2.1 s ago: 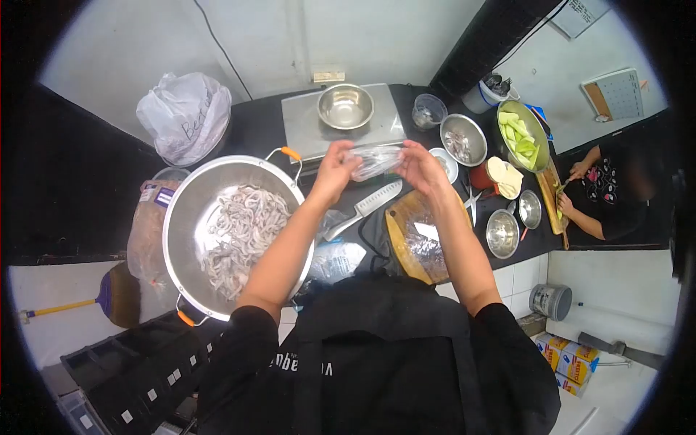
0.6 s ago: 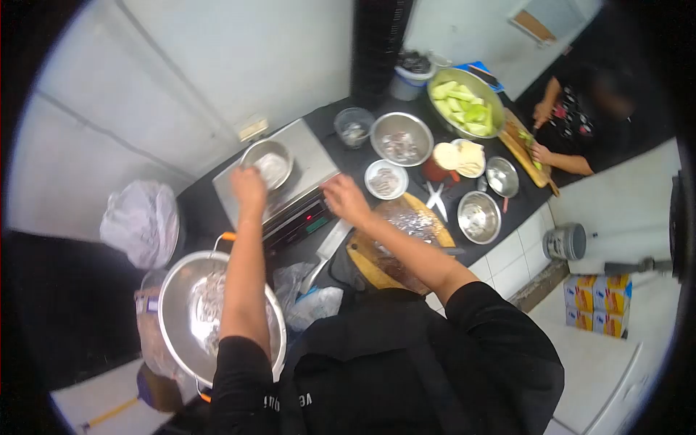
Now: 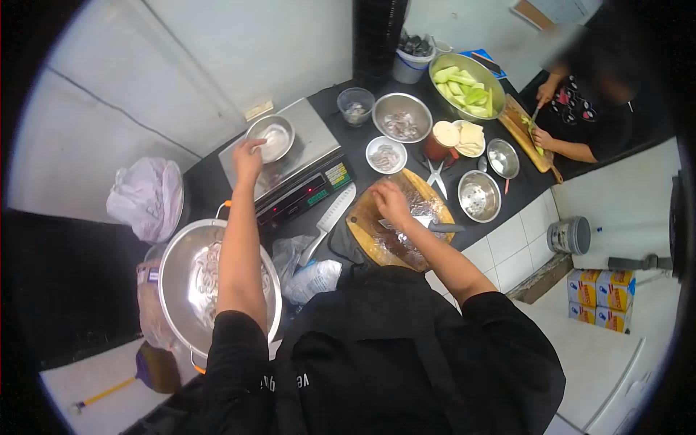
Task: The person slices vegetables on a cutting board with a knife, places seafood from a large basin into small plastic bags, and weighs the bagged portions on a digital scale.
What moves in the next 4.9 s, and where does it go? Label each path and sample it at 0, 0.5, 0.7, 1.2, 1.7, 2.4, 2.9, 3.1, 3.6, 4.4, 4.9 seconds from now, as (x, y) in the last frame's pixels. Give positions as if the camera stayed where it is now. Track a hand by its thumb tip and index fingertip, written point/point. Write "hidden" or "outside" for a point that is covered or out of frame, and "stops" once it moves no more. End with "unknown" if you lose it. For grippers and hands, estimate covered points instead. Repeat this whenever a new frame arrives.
long steel chef's knife: (535, 115) (535, 115) (535, 115) (535, 115) (535, 115) (535, 115) (535, 115) (535, 115) (535, 115) (535, 115) (522, 104)
left hand: (261, 148)/(264, 141) (298, 217)/(292, 206) (299, 243)/(296, 235) (284, 245)/(283, 238) (284, 247)/(284, 241) (297, 246)/(296, 239) (374, 225)/(375, 217) (452, 233)/(453, 227) (558, 199)/(559, 195) (547, 160)/(542, 153) (544, 146)/(539, 141)
right hand: (377, 197)/(372, 191) (387, 180)/(384, 176) (377, 191)/(373, 188) (382, 199)/(380, 195) (380, 203)/(378, 201) (397, 206)/(390, 204) (490, 249)/(483, 243) (524, 240)/(519, 233) (591, 190)/(588, 186) (558, 104)/(554, 103) (540, 97)/(535, 97)

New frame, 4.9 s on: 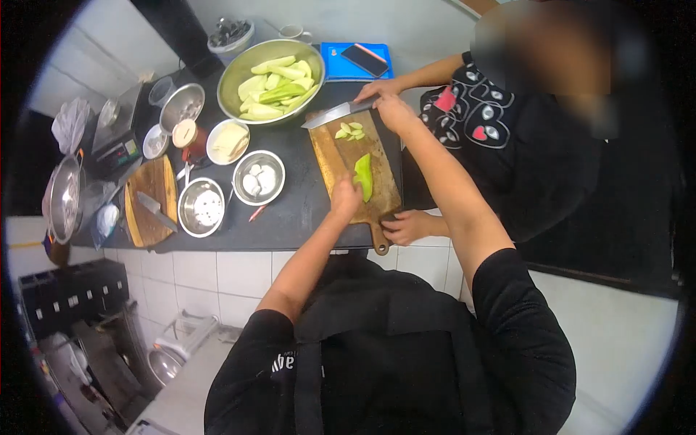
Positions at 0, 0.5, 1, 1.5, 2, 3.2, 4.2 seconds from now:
long steel chef's knife: (341, 111) (336, 113) (345, 116) (382, 140) (384, 166) (387, 175) (392, 164)
left hand: (357, 185)/(352, 175) (369, 183)/(354, 163) (368, 178)/(357, 163) (352, 174)/(343, 174) (366, 176)/(350, 159) (362, 180)/(344, 166) (365, 183)/(367, 165)
right hand: (382, 106)/(378, 105) (357, 106)/(349, 97) (366, 115)/(363, 108) (409, 157)/(411, 160) (413, 180)/(418, 180) (415, 188)/(419, 188) (420, 179)/(423, 180)

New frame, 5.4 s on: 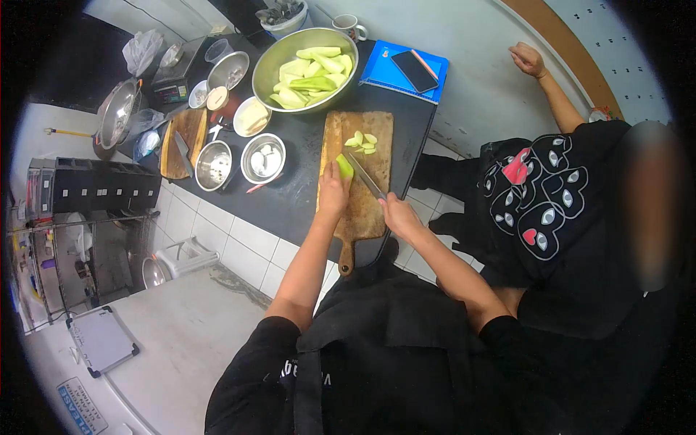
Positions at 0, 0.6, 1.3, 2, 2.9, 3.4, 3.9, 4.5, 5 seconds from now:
long steel chef's knife: (368, 178) (358, 175) (346, 165) (360, 180) (355, 174) (359, 180) (347, 174) (357, 168) (375, 172)
large green vegetable wedge: (345, 169) (347, 173) (344, 172) (323, 168) (323, 168) (318, 166) (337, 176) stops
left hand: (346, 182)/(333, 161) (344, 179)/(337, 159) (343, 179)/(335, 158) (344, 173)/(343, 162) (342, 168)/(341, 159) (333, 174)/(329, 166) stops
right hand: (382, 200)/(390, 204) (377, 200)/(386, 203) (363, 190)/(372, 192) (379, 204)/(388, 207) (373, 200)/(384, 200) (382, 206)/(392, 207) (371, 199)/(382, 200) (381, 194)/(392, 195) (398, 199)/(409, 202)

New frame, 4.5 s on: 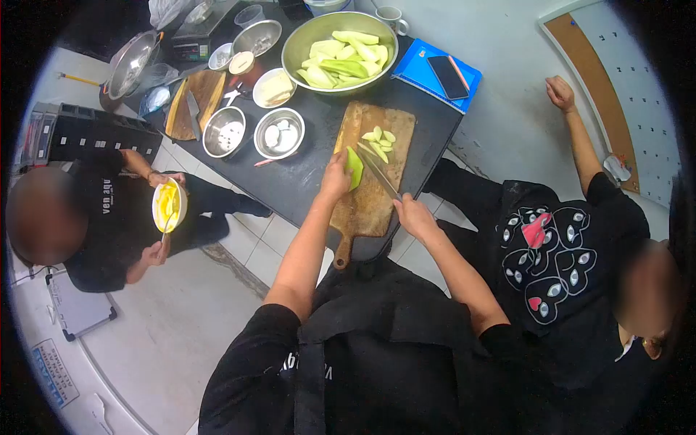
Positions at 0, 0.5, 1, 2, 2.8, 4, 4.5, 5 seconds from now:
long steel chef's knife: (382, 176) (399, 184) (399, 188) (411, 151) (393, 123) (360, 126) stops
left hand: (349, 171)/(345, 150) (349, 169)/(344, 148) (349, 169)/(343, 147) (348, 169)/(344, 148) (332, 204)/(320, 188) (211, 283)/(207, 277) (157, 239)/(155, 237) (136, 189)/(136, 186)
right hand: (396, 201)/(406, 203) (411, 209)/(421, 213) (410, 213)/(419, 216) (422, 174)/(432, 178) (403, 155)/(405, 147) (228, 246)/(228, 235) (156, 190)/(154, 181) (158, 144)/(160, 136)

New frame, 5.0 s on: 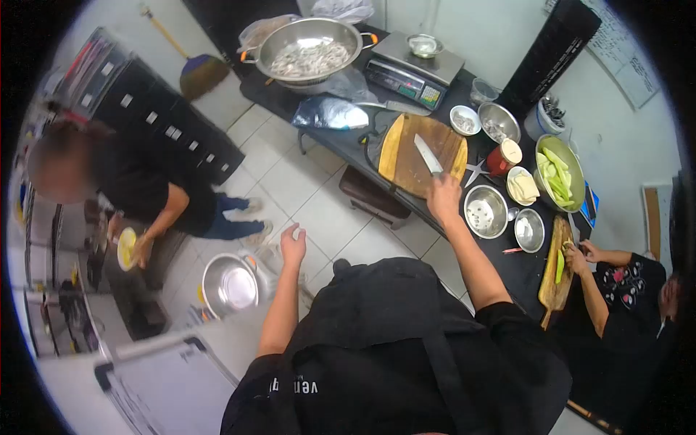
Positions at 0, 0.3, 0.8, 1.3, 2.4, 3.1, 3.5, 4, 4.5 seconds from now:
left hand: (303, 231)/(297, 225) (304, 161)/(301, 156) (343, 106)/(345, 99) (358, 53)/(359, 48) (324, 44)/(325, 41) (311, 50)/(311, 46) (295, 61)/(297, 52) (287, 67)/(295, 60) (270, 46)/(276, 39)
right hand: (428, 191)/(433, 182) (441, 195)/(447, 187) (455, 133)/(459, 126) (422, 72)/(421, 70) (439, 71)/(441, 69) (435, 64)/(436, 56) (407, 48)/(406, 42) (319, 55)/(319, 55) (289, 61)/(287, 58)

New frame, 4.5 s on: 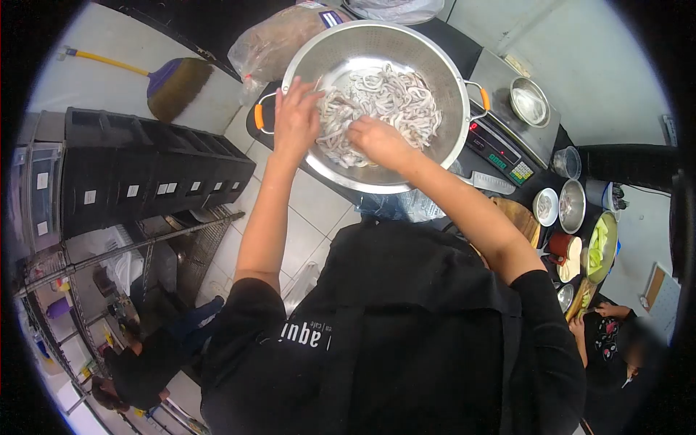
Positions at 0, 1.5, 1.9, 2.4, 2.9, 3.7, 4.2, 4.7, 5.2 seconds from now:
squid piece with tentacles: hidden (369, 164) (390, 155) (410, 143) (532, 106) (555, 110) (537, 107) stops
small white squid piece: hidden hidden hidden (369, 86) (392, 67) hidden hidden hidden hidden
left hand: (315, 111)/(326, 96) (353, 123)/(355, 117) (354, 120)/(356, 115) (380, 84)/(384, 77) (405, 70)/(406, 63) (525, 102)/(533, 97) (528, 105)/(536, 90) (518, 100)/(527, 89) (520, 99)/(528, 84)
right hand: (357, 143)/(352, 135) (385, 166)/(384, 157) (400, 166)/(393, 150) (420, 155)/(412, 140) (543, 122)/(539, 116) (560, 114)/(559, 121) (535, 94)/(537, 106) (540, 110)/(540, 110) (541, 101)/(543, 106)

